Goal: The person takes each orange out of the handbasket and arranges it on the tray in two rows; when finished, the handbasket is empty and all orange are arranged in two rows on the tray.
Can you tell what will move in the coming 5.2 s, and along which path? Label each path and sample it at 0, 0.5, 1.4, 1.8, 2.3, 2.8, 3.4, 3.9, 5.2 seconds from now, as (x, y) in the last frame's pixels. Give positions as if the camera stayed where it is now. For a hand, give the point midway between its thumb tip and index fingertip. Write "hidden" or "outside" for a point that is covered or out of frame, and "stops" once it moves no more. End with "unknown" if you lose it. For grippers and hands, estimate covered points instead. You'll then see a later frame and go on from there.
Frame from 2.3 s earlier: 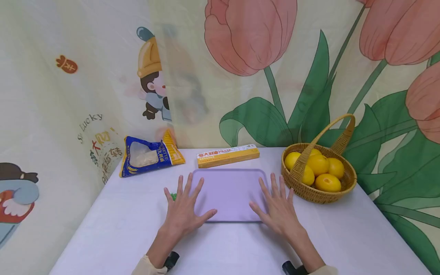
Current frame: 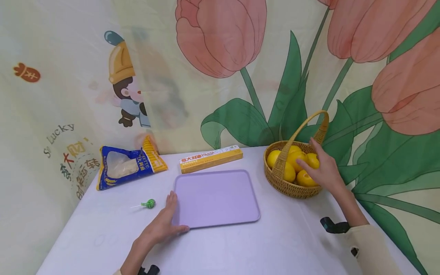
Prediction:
orange: (297, 160) (297, 160) (299, 157) (308, 153) (309, 150) (238, 161) (196, 175) (190, 178) (191, 178)
right hand: (305, 149) (300, 153) (302, 152) (311, 146) (312, 142) (239, 154) (194, 170) (186, 173) (254, 164)

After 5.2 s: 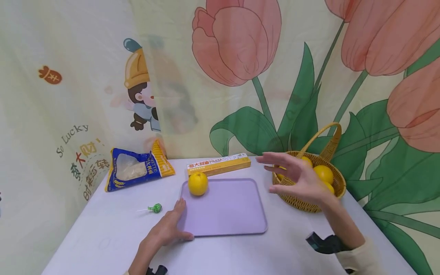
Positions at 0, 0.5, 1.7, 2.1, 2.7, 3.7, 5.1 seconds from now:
orange: (305, 163) (305, 163) hidden (302, 170) (303, 167) (322, 171) (227, 181)
right hand: (264, 171) (315, 149) unknown

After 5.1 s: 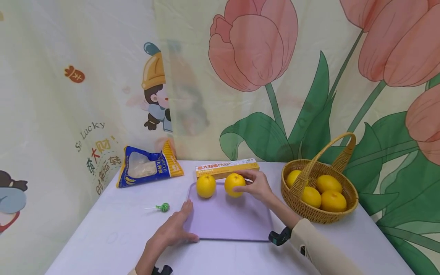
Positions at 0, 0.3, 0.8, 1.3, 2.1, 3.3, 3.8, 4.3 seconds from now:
right hand: (233, 180) (231, 181) (230, 181) (232, 178) (275, 178) (305, 169) unknown

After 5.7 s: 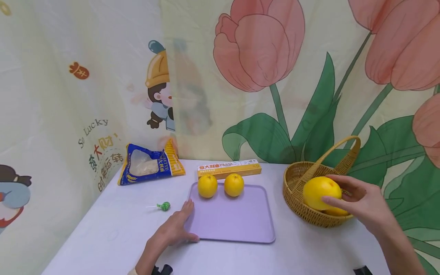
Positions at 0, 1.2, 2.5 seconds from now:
orange: (322, 193) (261, 186) (257, 187)
right hand: (325, 186) (261, 181) (261, 182)

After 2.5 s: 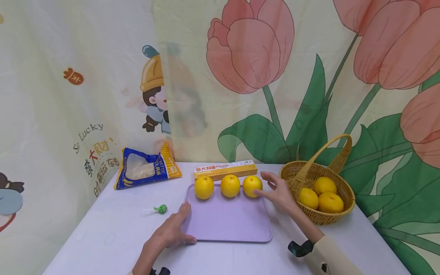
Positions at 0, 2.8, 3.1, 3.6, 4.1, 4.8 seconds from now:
orange: (325, 186) (322, 184) (316, 182) (317, 178) (315, 196) (304, 205)
right hand: (257, 182) (316, 183) (312, 177) (316, 171) (313, 190) (302, 199)

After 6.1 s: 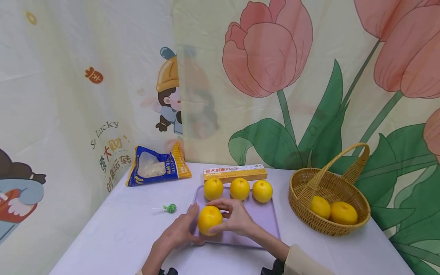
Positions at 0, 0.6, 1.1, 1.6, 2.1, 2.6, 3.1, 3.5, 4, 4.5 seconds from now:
right hand: (207, 216) (207, 214) (208, 210) (208, 217) (208, 216) (207, 216) (208, 215) (237, 220) (328, 209) (317, 200)

